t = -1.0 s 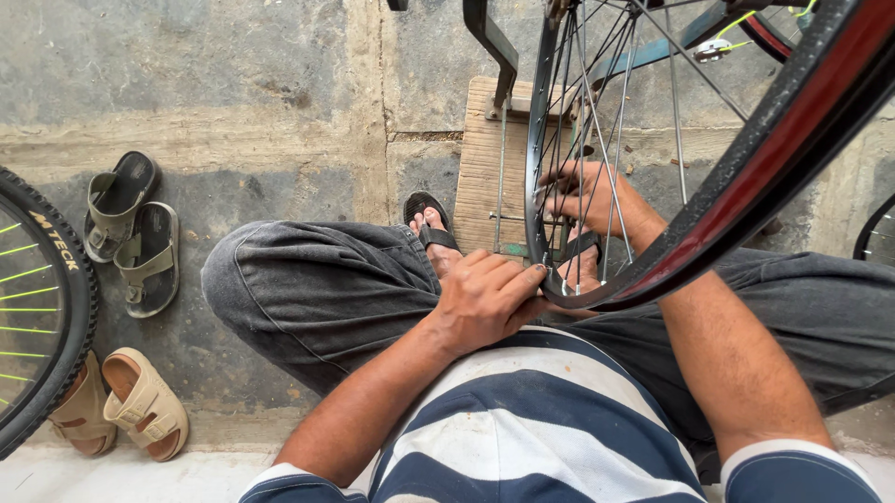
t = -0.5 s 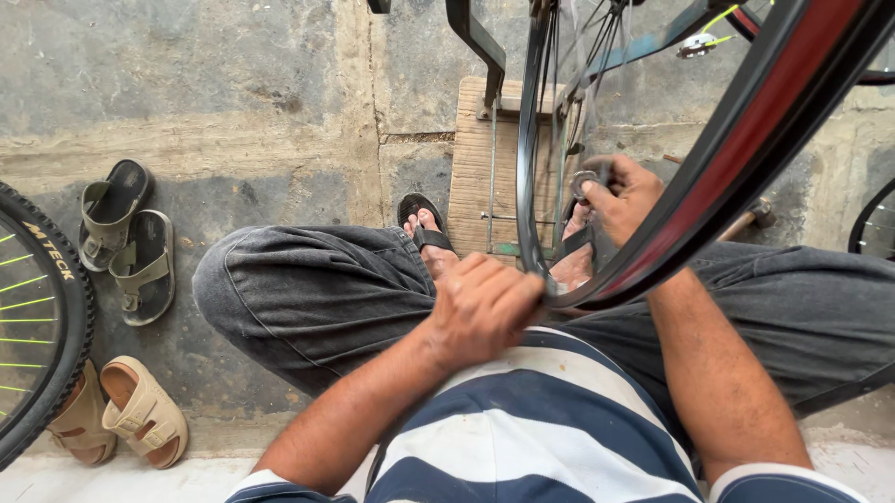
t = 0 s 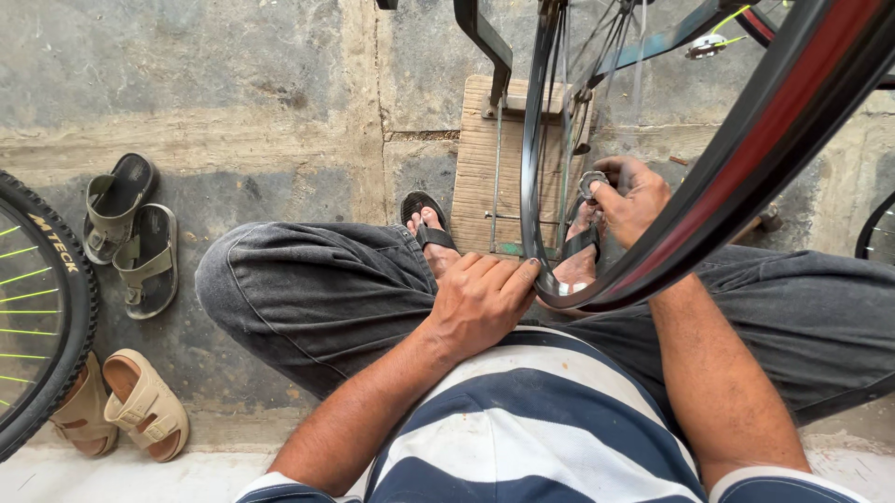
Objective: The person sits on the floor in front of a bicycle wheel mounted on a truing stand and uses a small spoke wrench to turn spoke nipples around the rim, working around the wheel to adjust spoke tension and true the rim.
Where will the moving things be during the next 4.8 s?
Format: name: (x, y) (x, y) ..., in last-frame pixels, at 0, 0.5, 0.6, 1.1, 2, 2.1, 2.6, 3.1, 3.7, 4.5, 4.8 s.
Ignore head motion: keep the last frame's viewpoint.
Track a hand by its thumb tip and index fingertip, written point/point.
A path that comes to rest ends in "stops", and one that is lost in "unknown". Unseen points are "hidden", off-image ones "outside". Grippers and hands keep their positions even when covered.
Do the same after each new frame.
small round metal spoke wrench: (593, 184) (591, 184) (591, 185) (586, 188) (542, 200) (539, 201) (539, 198) (549, 205) (541, 202) (591, 172) (597, 169)
left hand: (534, 290)/(535, 263) (533, 291)/(534, 264) (533, 290)/(534, 263) (536, 295)/(536, 268) (537, 295)/(538, 271) (536, 294)/(538, 270) (536, 295)/(537, 271) (538, 294)/(538, 272) (537, 296)/(538, 271) (589, 315)/(573, 284) (531, 290)/(531, 260)
right hand: (597, 182)/(597, 168) (595, 185)/(597, 170) (595, 183)/(596, 169) (589, 188)/(591, 171) (535, 212)/(535, 196) (529, 209)/(539, 199) (522, 204)/(546, 198) (550, 204)/(545, 191) (527, 209)/(541, 196) (598, 182)/(601, 163) (603, 178)/(605, 165)

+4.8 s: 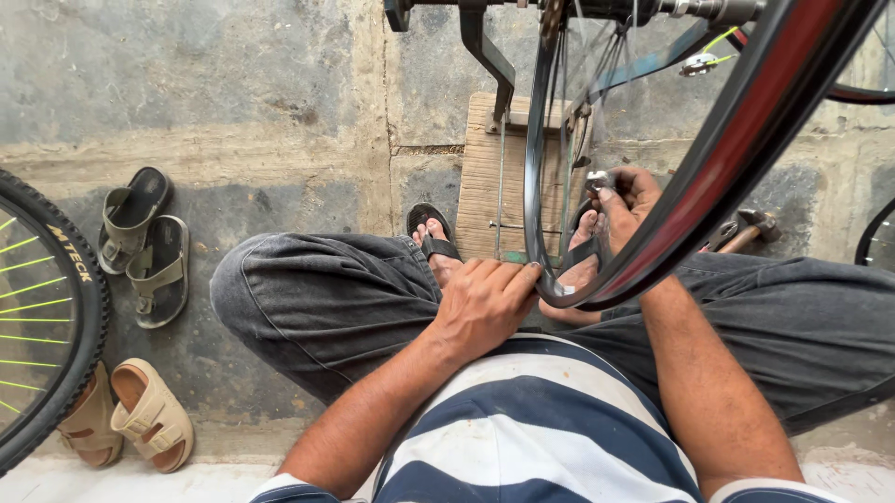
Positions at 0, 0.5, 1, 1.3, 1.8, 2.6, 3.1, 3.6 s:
black and red spoked bicycle wheel: (657, 140) (645, 144) (652, 141) (676, 125) (675, 111) (659, 119) (686, 130) (678, 138)
small round metal spoke wrench: (598, 182) (599, 182) (600, 190) (556, 218) (570, 217) (557, 257) (550, 222) (545, 213)
left hand: (536, 298)/(536, 268) (535, 297)/(536, 269) (540, 306)/(541, 280) (534, 190)/(526, 175) (565, 220)/(561, 202) (549, 263)/(584, 248) (566, 225)/(540, 214) (534, 196)/(525, 191)
right hand: (605, 190)/(607, 178) (606, 190)/(610, 173) (602, 188)/(604, 177) (563, 221)/(553, 205) (572, 233)/(569, 216) (575, 303)/(580, 285) (567, 269)/(568, 246) (552, 223)/(554, 208)

